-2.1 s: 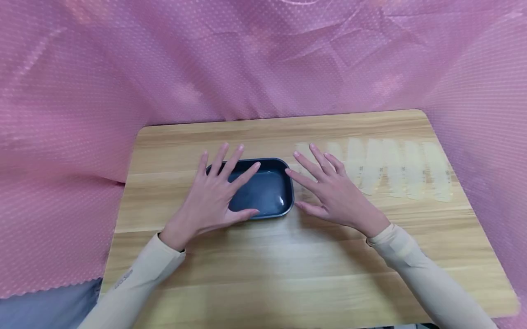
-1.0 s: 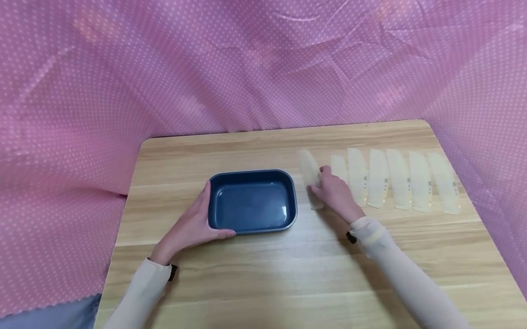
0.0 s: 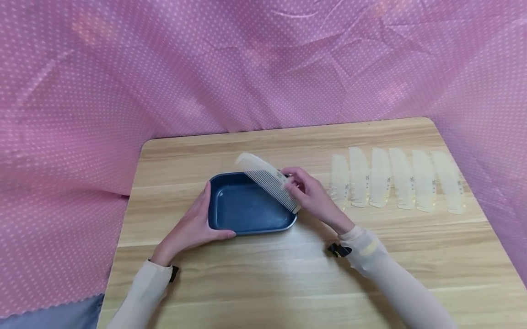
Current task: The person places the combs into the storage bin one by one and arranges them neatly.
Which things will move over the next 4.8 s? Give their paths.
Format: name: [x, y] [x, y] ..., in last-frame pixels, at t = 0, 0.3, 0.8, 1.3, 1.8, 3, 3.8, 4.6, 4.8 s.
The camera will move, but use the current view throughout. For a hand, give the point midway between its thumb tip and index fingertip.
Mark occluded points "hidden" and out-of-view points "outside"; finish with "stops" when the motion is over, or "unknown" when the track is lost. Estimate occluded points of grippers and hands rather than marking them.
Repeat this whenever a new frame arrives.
translucent cream comb: [268, 180] [256, 195] [251, 214] [251, 218] stops
translucent cream comb: [340, 182] [340, 182] [340, 182] [340, 182] [340, 182] [340, 182] [330, 180] [311, 178] [305, 176]
right hand: [279, 179] [265, 191] [255, 203] [255, 209] [256, 211] [330, 177] [329, 180] [317, 176] [313, 174]

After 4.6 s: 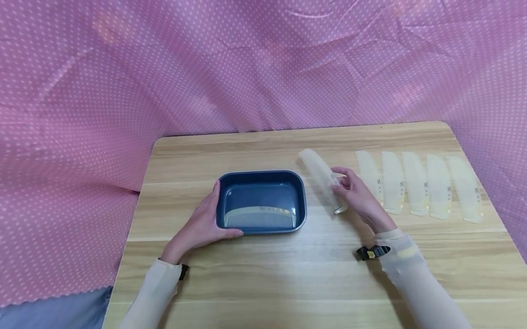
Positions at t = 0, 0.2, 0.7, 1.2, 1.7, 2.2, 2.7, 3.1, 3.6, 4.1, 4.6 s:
translucent cream comb: [323, 180] [317, 178] [296, 183] [276, 189] [263, 199] [259, 212] [258, 218] stops
right hand: [327, 178] [322, 176] [304, 180] [284, 185] [270, 192] [259, 202] [261, 207] [261, 208] [271, 185] [292, 176] [326, 167]

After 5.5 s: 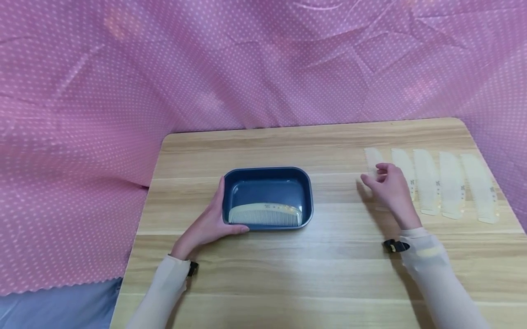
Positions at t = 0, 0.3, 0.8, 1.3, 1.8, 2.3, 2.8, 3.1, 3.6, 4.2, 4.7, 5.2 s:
translucent cream comb: [377, 170] [379, 178] [373, 177] [366, 180] [354, 180] [336, 173] [314, 175] [297, 178] [278, 189] [267, 202] [264, 213] [265, 214]
right hand: [365, 170] [374, 174] [374, 177] [367, 176] [358, 172] [342, 166] [319, 169] [304, 173] [282, 181] [266, 193] [263, 204] [264, 197]

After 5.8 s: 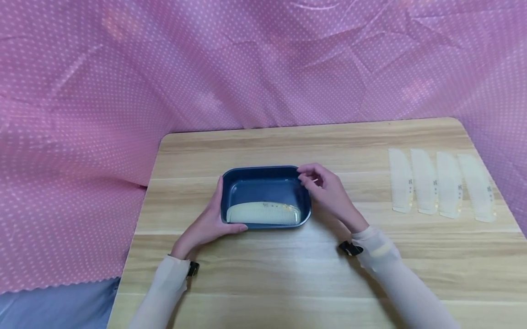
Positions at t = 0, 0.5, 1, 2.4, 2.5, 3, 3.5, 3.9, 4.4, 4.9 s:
translucent cream comb: [402, 180] [402, 180] [402, 180] [401, 177] [400, 177] [399, 176] [395, 173] [388, 171] [373, 169] [350, 165]
right hand: [296, 175] [324, 173] [358, 166] [400, 180] [401, 180] [400, 180] [398, 173] [393, 165] [381, 163] [354, 163]

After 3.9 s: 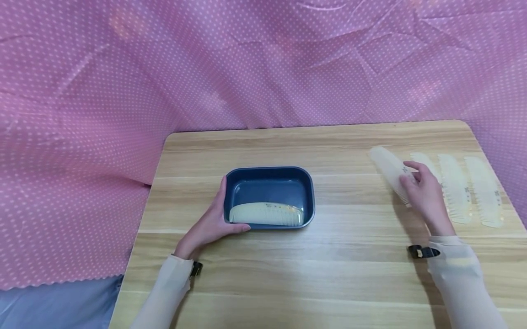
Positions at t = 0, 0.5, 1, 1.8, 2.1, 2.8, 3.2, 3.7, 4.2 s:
translucent cream comb: [394, 174] [378, 171] [354, 167] [317, 175] [304, 181] [282, 192] [272, 196] [267, 205] [265, 212]
right hand: [398, 167] [386, 165] [359, 164] [326, 171] [313, 175] [290, 185] [278, 189] [269, 197] [267, 202]

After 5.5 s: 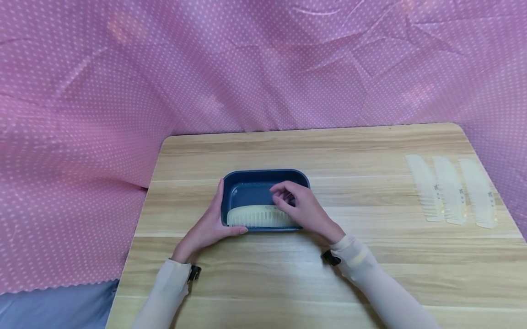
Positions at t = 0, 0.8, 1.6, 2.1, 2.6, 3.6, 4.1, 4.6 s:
translucent cream comb: [426, 188] [426, 188] [426, 188] [426, 188] [426, 188] [426, 188] [423, 174] [422, 174]
right hand: [269, 196] [297, 185] [338, 176] [370, 172] [388, 174] [415, 184] [425, 185] [422, 186]

